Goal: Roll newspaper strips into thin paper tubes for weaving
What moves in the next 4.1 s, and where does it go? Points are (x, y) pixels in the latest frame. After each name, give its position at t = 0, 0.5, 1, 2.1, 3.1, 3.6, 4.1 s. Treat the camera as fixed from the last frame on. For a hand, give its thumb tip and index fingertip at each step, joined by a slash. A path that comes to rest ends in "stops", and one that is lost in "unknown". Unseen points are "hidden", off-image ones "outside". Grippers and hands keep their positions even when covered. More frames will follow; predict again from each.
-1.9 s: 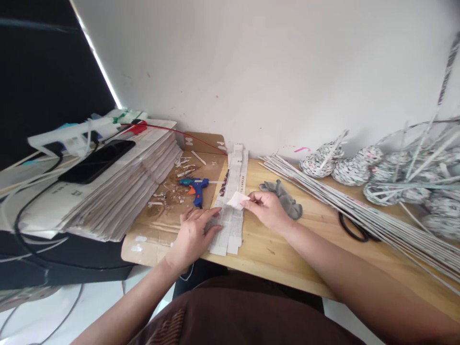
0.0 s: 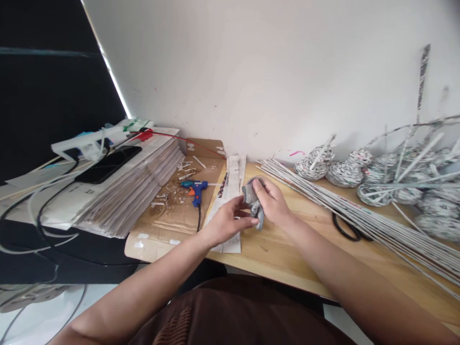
long newspaper strip: (234, 192) (234, 192) (234, 192) (235, 191) (256, 208) (207, 236) (205, 263)
crumpled gray cloth: (253, 201) (243, 205) (264, 196) (261, 202) (278, 211) stops
left hand: (254, 217)/(252, 203) (244, 212)/(234, 219) (231, 247)/(234, 246) (222, 205)/(222, 202) (243, 256)/(242, 256) (112, 335)/(112, 332) (151, 267)/(148, 271)
right hand: (255, 180)/(249, 188) (245, 190)/(244, 197) (262, 179)/(262, 183) (258, 202)/(254, 195) (277, 165)/(273, 167) (272, 170)/(269, 172) (245, 192)/(242, 194)

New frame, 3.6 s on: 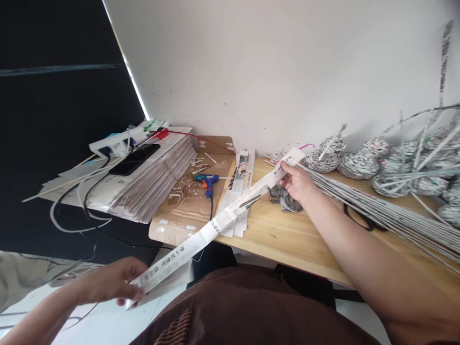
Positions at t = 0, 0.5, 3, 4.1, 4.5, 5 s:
long newspaper strip: (219, 222) (218, 246) (238, 215) stops
left hand: (143, 298)/(143, 297) (172, 246)/(169, 251) (262, 173)/(266, 176) (263, 174)/(265, 182) (264, 177)/(264, 183) (261, 171)/(260, 178)
right hand: (280, 162)/(278, 163) (254, 181)/(251, 184) (270, 170)/(267, 179) (263, 176)/(258, 179) (266, 172)/(262, 180) (280, 189)/(284, 184)

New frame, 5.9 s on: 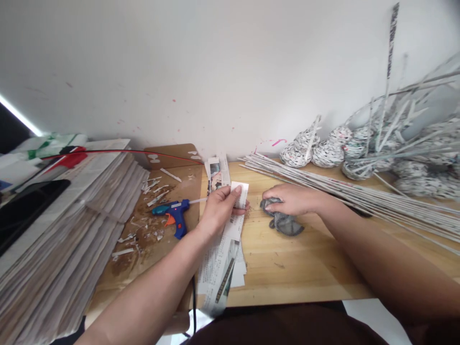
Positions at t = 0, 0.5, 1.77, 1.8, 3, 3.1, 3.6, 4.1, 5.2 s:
left hand: (244, 186)/(246, 194) (243, 186)/(246, 193) (250, 194)/(251, 198) (250, 194)/(251, 198) (252, 197)/(253, 200) stops

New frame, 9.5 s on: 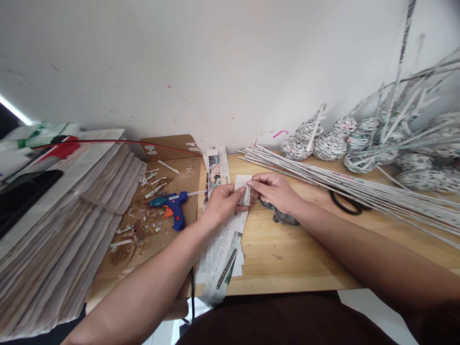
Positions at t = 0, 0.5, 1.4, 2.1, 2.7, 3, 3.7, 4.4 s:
left hand: (252, 188)/(251, 197) (252, 189)/(252, 197) (255, 191)/(253, 199) (250, 187)/(249, 190) (246, 183)/(246, 186) (248, 183)/(248, 186) (249, 186)/(249, 191) (255, 190)/(255, 195)
right hand: (248, 183)/(249, 189) (248, 180)/(249, 185) (248, 180)/(254, 186) (252, 187)/(257, 183) (257, 192)/(259, 190) (254, 191)/(264, 198) (255, 188)/(263, 195) (250, 181)/(251, 193)

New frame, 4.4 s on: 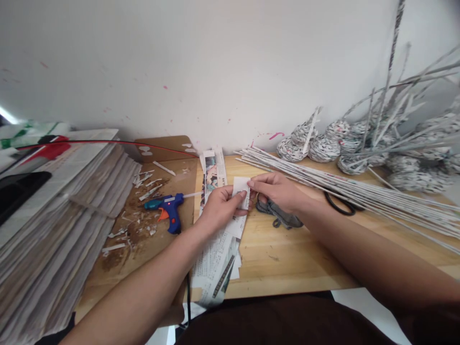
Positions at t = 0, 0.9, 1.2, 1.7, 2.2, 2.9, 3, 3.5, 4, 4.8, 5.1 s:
left hand: (252, 192)/(252, 197) (256, 200)/(253, 201) (256, 200)/(255, 201) (256, 198)/(252, 197) (252, 195)/(249, 200) (255, 198)/(255, 204) (255, 197)/(254, 205) (259, 201)/(259, 205) (260, 205)/(259, 207) stops
right hand: (247, 183)/(248, 195) (245, 183)/(249, 190) (244, 183)/(250, 190) (242, 189)/(250, 195) (242, 190)/(243, 194) (241, 191)/(247, 193) (241, 192)/(243, 192) (241, 192)/(248, 194) (240, 192)/(249, 195) (243, 188)/(250, 192) (244, 188)/(250, 193)

